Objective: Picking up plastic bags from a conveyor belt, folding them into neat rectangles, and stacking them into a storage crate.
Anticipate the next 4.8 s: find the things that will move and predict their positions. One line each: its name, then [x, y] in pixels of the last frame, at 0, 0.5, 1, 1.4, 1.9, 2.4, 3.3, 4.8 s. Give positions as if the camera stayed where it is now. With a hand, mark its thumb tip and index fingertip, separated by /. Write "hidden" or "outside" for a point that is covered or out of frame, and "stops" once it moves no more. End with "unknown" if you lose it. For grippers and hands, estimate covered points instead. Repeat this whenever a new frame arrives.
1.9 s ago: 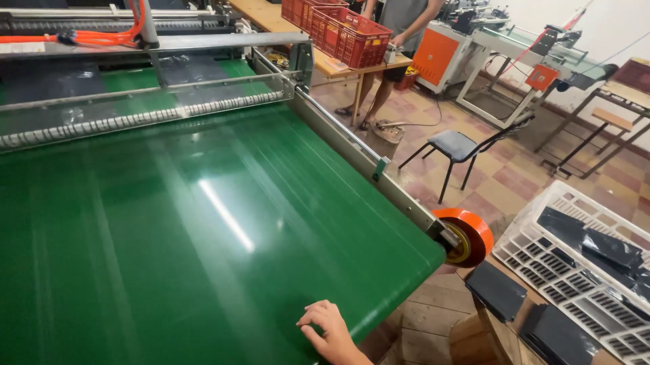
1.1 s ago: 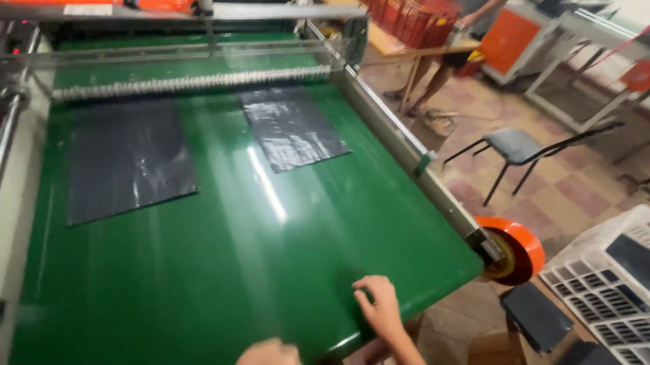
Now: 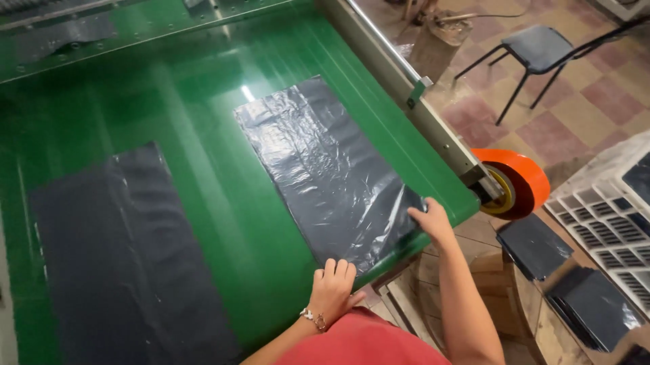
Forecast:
black plastic bag: [327, 174] [330, 199] [327, 218] [322, 216] [322, 218] [331, 244] [332, 246] [360, 236]
black plastic bag: [127, 264] [127, 264] [127, 264] [127, 264] [127, 264] [127, 264] [127, 264] [118, 296]
left hand: [365, 293]/[345, 278] [323, 298]/[323, 293] [267, 194]/[262, 195] [266, 190]/[255, 189] [256, 215]/[290, 212] [272, 254]/[267, 244] [313, 300]/[293, 261] outside/[222, 339]
right hand: [409, 209]/[415, 209] [440, 248]/[420, 226] [355, 166]/[357, 160] [340, 168]/[341, 145] [346, 172]/[344, 167] [389, 245]/[384, 243] [359, 227]/[368, 196] [276, 348]/[246, 327]

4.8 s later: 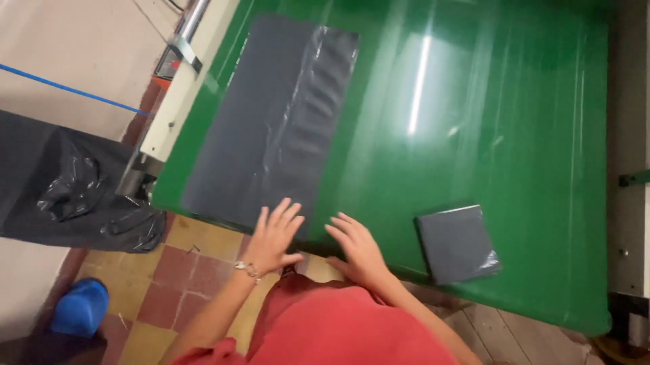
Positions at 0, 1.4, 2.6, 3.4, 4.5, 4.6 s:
black plastic bag: [276, 127] [257, 126] [292, 133] [277, 142] [302, 155] [304, 157]
left hand: [299, 259]/[301, 218] [175, 190]/[186, 182] [246, 70]/[235, 52] [206, 103]/[225, 115] [277, 114]/[281, 137] [283, 133]/[279, 138]
right hand: [329, 258]/[327, 225] [291, 213]/[288, 202] [321, 85]/[338, 73] [313, 158]/[306, 149] [300, 169]/[301, 161] [308, 172]/[306, 167]

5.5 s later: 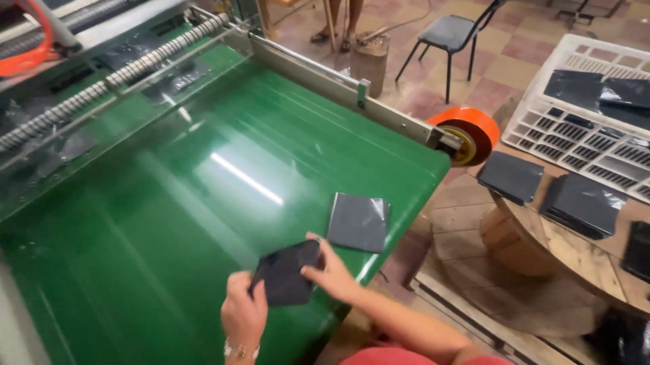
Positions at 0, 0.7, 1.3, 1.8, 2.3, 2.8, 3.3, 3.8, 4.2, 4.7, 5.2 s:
black plastic bag: [359, 222] [364, 219] [367, 223] [439, 193] [588, 196] hidden hidden hidden hidden hidden hidden
black plastic bag: [286, 274] [362, 216] [367, 220] [437, 193] [582, 200] [586, 197] hidden hidden hidden hidden hidden
stack of folded black bags: [583, 206] [583, 206] [583, 206] [583, 206] [583, 206] [583, 206] [583, 206] [583, 206] [583, 206] [582, 200] outside
left hand: [259, 283]/[249, 275] [343, 206]/[331, 211] [352, 206]/[338, 206] [429, 193]/[426, 189] [563, 187]/[543, 188] [563, 193]/[554, 182] [604, 192]/[590, 170] [605, 197]/[587, 176] [603, 197]/[584, 175] [596, 184]/[562, 177] outside/[624, 133]
right hand: [302, 270]/[307, 236] [377, 213]/[381, 203] [385, 215]/[387, 206] [443, 197]/[437, 168] [618, 197]/[609, 197] [620, 197]/[633, 198] [605, 191]/[625, 188] [585, 203]/[609, 200] [583, 203]/[610, 199] [605, 199]/[620, 197] outside/[644, 180]

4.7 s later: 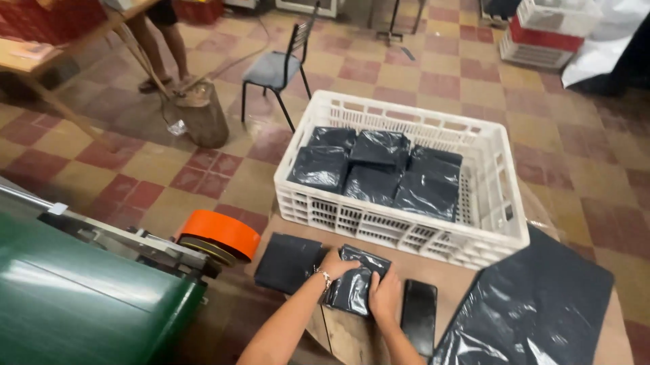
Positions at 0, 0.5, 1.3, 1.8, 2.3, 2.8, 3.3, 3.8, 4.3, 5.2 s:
stack of folded black bags: [356, 281] [367, 266] [370, 171] [339, 207] hidden hidden hidden hidden hidden hidden
left hand: [361, 263]/[342, 251] [357, 241]/[344, 228] outside outside outside outside outside outside outside outside
right hand: [377, 272]/[392, 262] [388, 270]/[392, 255] [386, 169]/[397, 164] [137, 362]/[145, 324] [130, 361]/[147, 348] [75, 361]/outside outside/[28, 312] [5, 336]/[3, 321] outside outside/[15, 342]

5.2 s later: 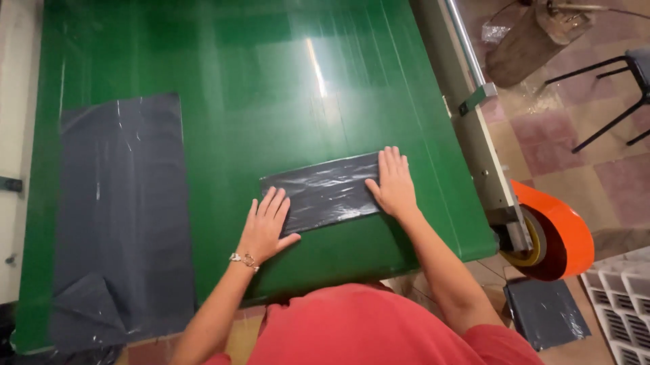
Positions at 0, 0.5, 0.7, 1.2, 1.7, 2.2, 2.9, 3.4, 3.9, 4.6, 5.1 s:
black plastic bag: [325, 194] [343, 209] [355, 195] [353, 201] stops
black plastic bag: [124, 221] [124, 221] [124, 221] [124, 221] [138, 216] [126, 219] [135, 180] [163, 165] [138, 158] [132, 184] [127, 185]
left hand: [302, 238]/[288, 199] [332, 209]/[332, 214] [321, 172]/[326, 187] [327, 189]/[308, 179] [156, 271]/[129, 248] [72, 334]/[61, 329] [7, 166]/[67, 177] [71, 182]/[50, 175] [44, 140]/[102, 147] [98, 177]/[90, 157] [76, 223]/[63, 204]
right hand: [366, 180]/[381, 152] [345, 247]/[329, 240] [369, 225]/[362, 220] [388, 224]/[391, 219] [197, 328]/[166, 310] [187, 331]/[155, 316] [131, 143]/[130, 134] [167, 114]/[169, 92] [137, 116]/[131, 106] [87, 186]/[75, 159] [139, 177]/[143, 143]

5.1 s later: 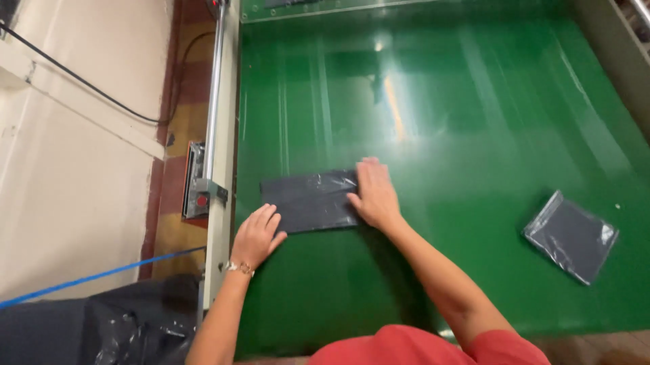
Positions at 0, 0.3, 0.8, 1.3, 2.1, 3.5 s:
black plastic bag: [571, 237] [571, 237] [571, 237] [571, 237] [568, 244] outside
black plastic bag: [313, 201] [331, 217] [342, 244] [358, 250] [584, 234] outside
left hand: [288, 233]/[278, 214] [307, 269]/[304, 261] [318, 238]/[309, 247] [338, 246]/[334, 243] [556, 213]/[540, 212] outside
right hand: [348, 194]/[360, 163] [311, 268]/[303, 250] [357, 247]/[352, 246] [370, 261]/[375, 249] [594, 254]/[621, 236] outside

